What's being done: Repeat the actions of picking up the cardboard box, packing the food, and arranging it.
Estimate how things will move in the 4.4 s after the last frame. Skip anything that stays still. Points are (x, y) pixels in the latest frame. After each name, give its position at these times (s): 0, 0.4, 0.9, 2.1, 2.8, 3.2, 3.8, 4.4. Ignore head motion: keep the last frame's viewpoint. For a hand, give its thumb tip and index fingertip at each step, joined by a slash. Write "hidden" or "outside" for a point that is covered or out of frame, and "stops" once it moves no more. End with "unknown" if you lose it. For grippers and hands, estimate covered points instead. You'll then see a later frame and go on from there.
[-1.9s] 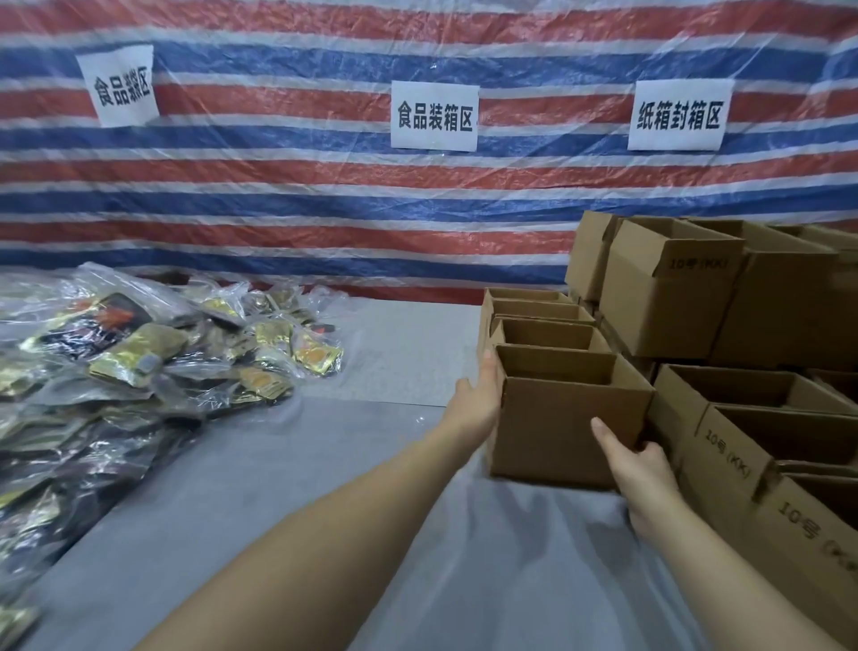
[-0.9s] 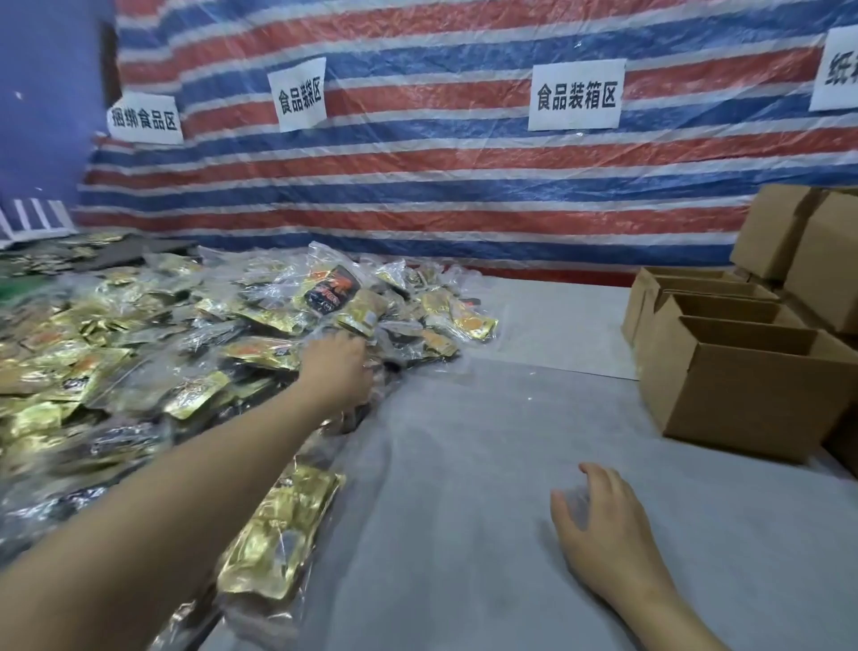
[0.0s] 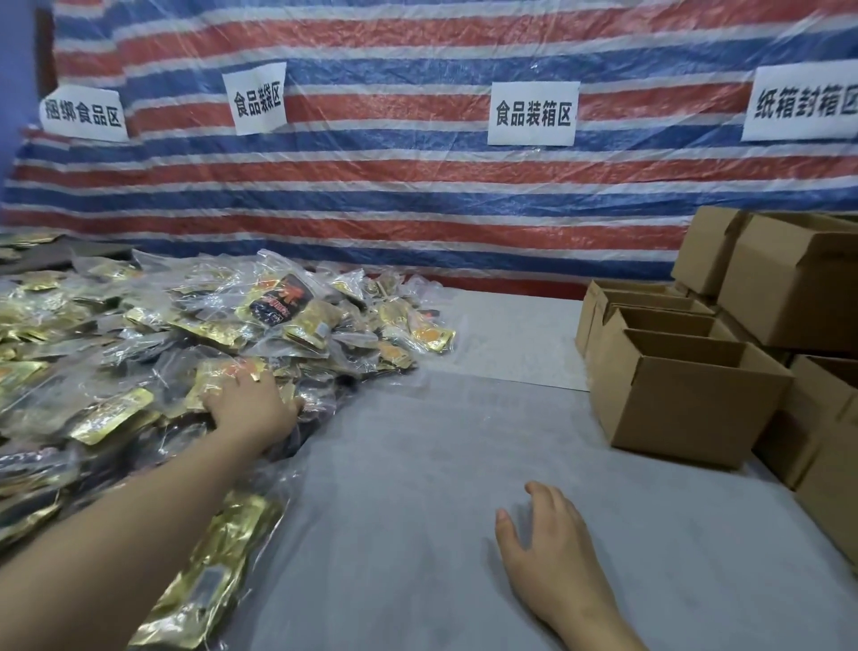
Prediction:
open cardboard box: hidden hidden outside outside (707, 460) (554, 563) (542, 541) (543, 543)
clear bag of gold and orange snack packets: (231, 383) hidden hidden hidden (236, 400) (236, 400) (236, 400) (277, 405)
left hand: (301, 397)/(262, 378) (344, 391)/(341, 379) (529, 509)/(503, 498) outside (610, 287)/(590, 278) (458, 425)/(472, 399) (380, 376)/(387, 374) (270, 434)/(260, 367)
right hand: (500, 506)/(526, 482) (528, 493)/(537, 484) (539, 498)/(545, 493) outside (696, 429)/(700, 407) (525, 512)/(533, 502) (531, 455)/(534, 410) (530, 454)/(540, 433)

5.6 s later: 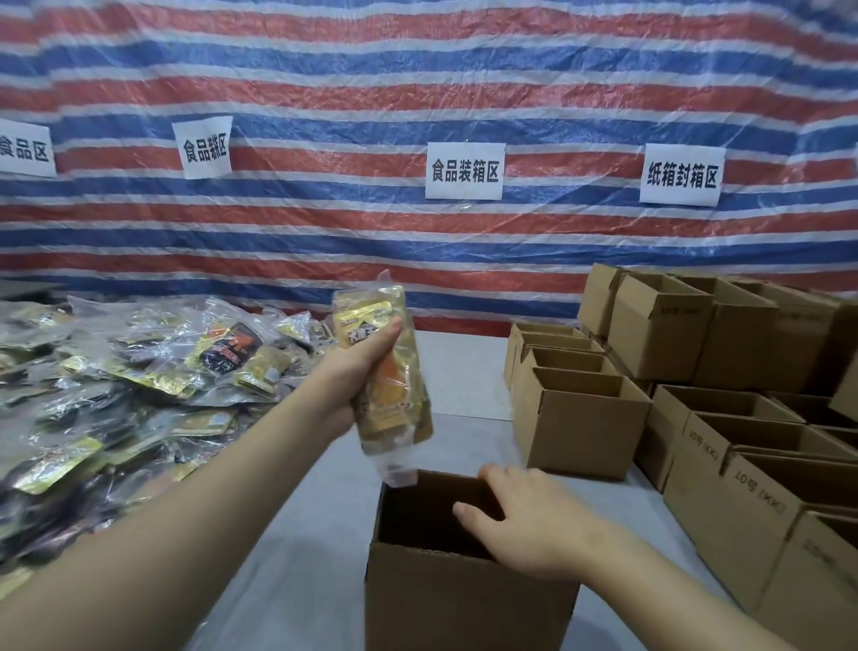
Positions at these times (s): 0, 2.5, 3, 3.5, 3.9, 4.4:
open cardboard box: (472, 570) hidden (503, 597) (505, 591) (498, 584) (499, 537)

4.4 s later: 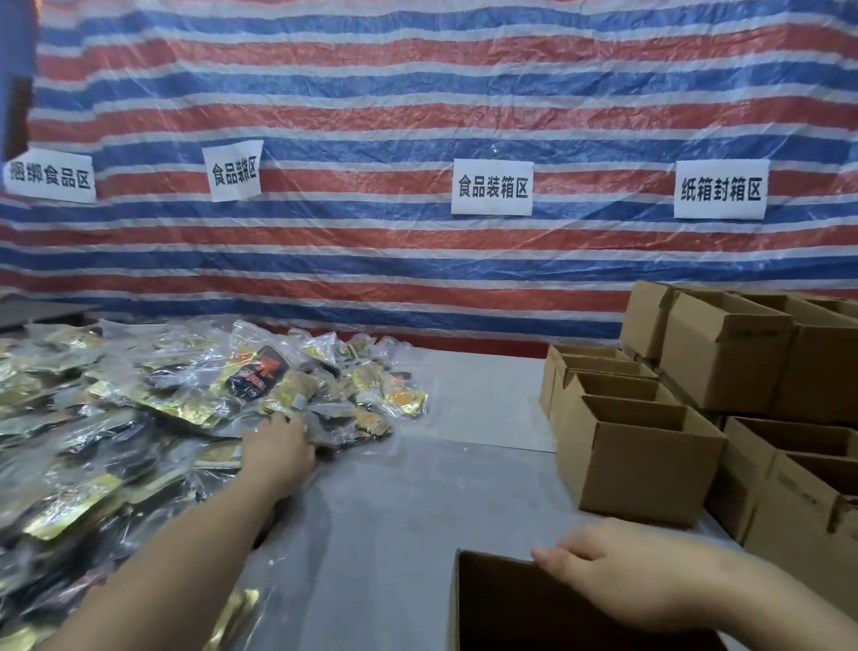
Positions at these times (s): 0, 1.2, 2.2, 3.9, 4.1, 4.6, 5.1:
open cardboard box: (576, 617) (580, 631) (580, 631) outside outside outside outside
clear bag of gold snack packets: (290, 395) (303, 402) (535, 365) outside outside outside outside
left hand: (308, 441)/(297, 416) (313, 423)/(303, 426) (516, 354)/(532, 367) (462, 545)/(480, 585) (470, 555)/(483, 599) (476, 555)/(501, 596) (479, 561)/(498, 606)
right hand: (521, 537)/(544, 586) (495, 452)/(502, 497) (526, 336)/(485, 356) outside outside outside outside

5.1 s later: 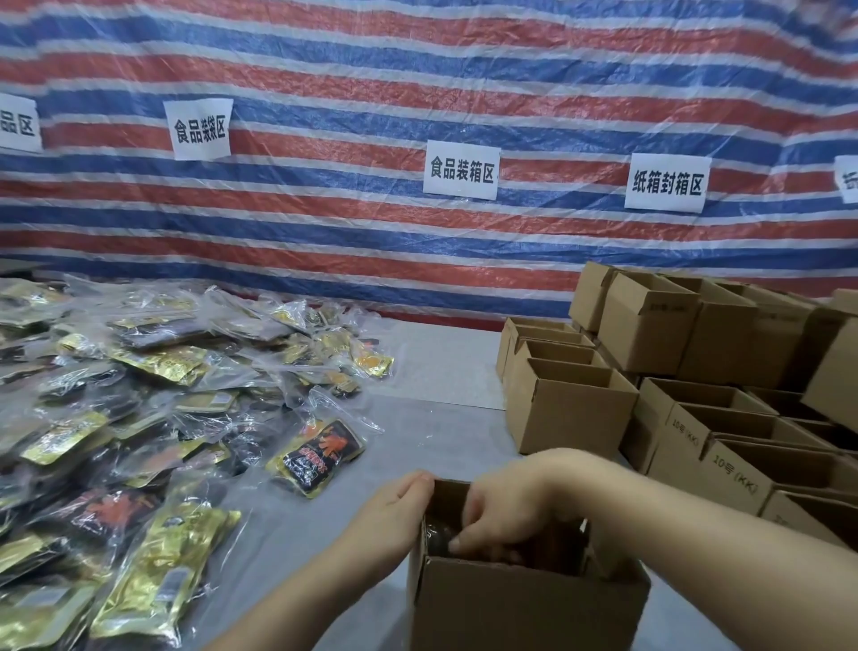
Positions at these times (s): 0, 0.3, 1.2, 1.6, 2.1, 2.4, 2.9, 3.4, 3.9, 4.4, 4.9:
open cardboard box: (526, 588) (526, 590) (602, 520) (586, 454) (575, 428) (575, 421) (584, 418) (577, 410) stops
open cardboard box: (835, 376) (835, 376) (835, 376) (835, 376) (835, 376) (835, 376) (835, 376) (835, 376) outside outside (608, 476)
left hand: (426, 470)/(440, 503) (426, 474)/(437, 503) (561, 423)/(544, 450) (548, 400)/(531, 410) (539, 384)/(544, 391) (541, 378)/(544, 386) (556, 358)/(531, 353) (703, 423)/(713, 424) (845, 413)/(804, 385) (748, 334)/(724, 330) (489, 336)/(480, 347)
right hand: (446, 550)/(480, 565) (436, 552)/(457, 592) (625, 520)/(632, 442) (604, 458)/(677, 429) (592, 429)/(638, 411) (592, 424)/(637, 406) (622, 410)/(663, 398) (758, 390)/(760, 399) outside outside (565, 437)/(564, 411)

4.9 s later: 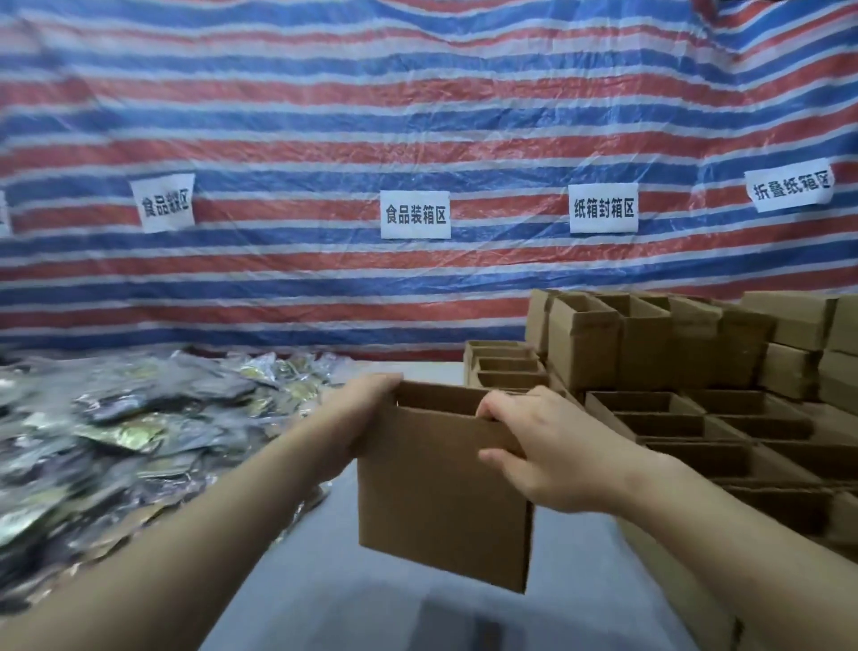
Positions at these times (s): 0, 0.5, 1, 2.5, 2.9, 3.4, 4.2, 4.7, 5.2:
open cardboard box: (446, 483) (419, 581) (420, 586) (415, 584) (407, 584) (406, 577) (402, 565) (404, 578) (420, 593)
clear bag of black and red snack packets: (291, 495) (291, 495) (291, 495) (291, 495) (297, 509) (295, 498) (440, 405) (448, 439) (402, 516)
left hand: (408, 373)/(408, 383) (336, 517)/(357, 485) (334, 514)/(355, 492) (304, 458)/(276, 446) (316, 512)/(287, 501) (309, 492)/(285, 481) (389, 376)/(391, 358) (372, 478)/(378, 510) (371, 509)/(375, 526)
right hand: (470, 457)/(468, 433) (412, 495)/(417, 497) (420, 502)/(427, 507) (422, 510)/(435, 501) (422, 511)/(436, 507) (418, 507)/(436, 510) (412, 380)/(420, 366) (433, 406)/(412, 409) (393, 550)/(376, 494)

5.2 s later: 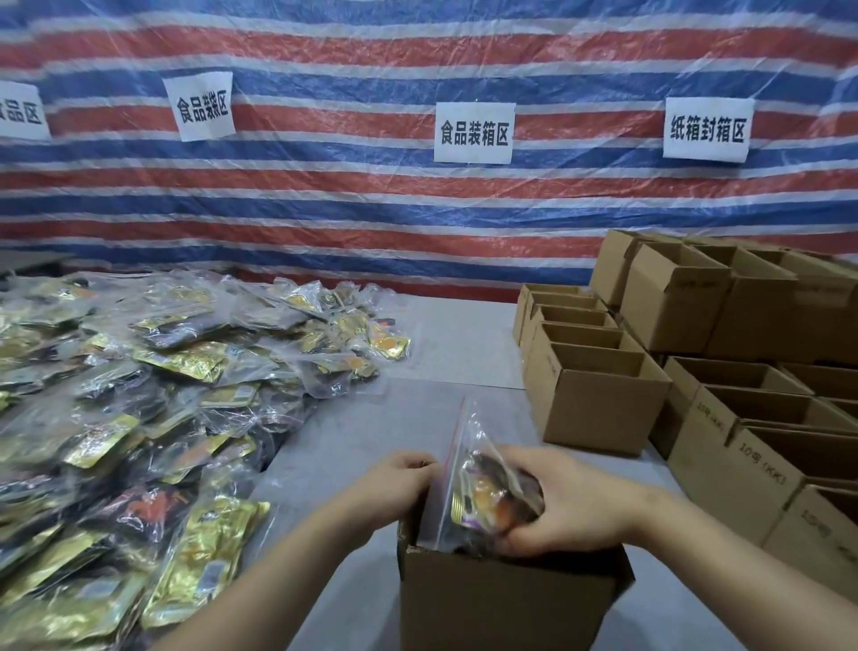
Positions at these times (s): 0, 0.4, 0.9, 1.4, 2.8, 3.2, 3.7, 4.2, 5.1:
open cardboard box: (509, 584) (519, 583) (533, 581) (540, 596) (536, 588) (535, 590) (541, 586) (541, 586) (539, 593)
clear bag of black and red snack packets: (485, 497) (451, 533) (459, 543) (459, 543) hidden hidden hidden hidden hidden
clear bag of long gold snack packets: (204, 560) (204, 560) (204, 560) (204, 560) (204, 560) (243, 572) (375, 417) (539, 406) (558, 526)
left hand: (441, 475)/(445, 492) (467, 465)/(465, 494) (467, 465)/(466, 496) (476, 466)/(470, 496) (271, 525)/(223, 478) (294, 523)/(266, 477) (392, 371)/(379, 325) (528, 332)/(507, 319) (447, 483)/(463, 488)
right hand: (484, 539)/(461, 474) (488, 580)/(494, 580) (504, 561)/(505, 553) (506, 572)/(520, 594) (487, 463)/(510, 503) (489, 465)/(517, 507) (485, 398)/(492, 386) (518, 414)/(500, 340) (545, 526)/(538, 514)

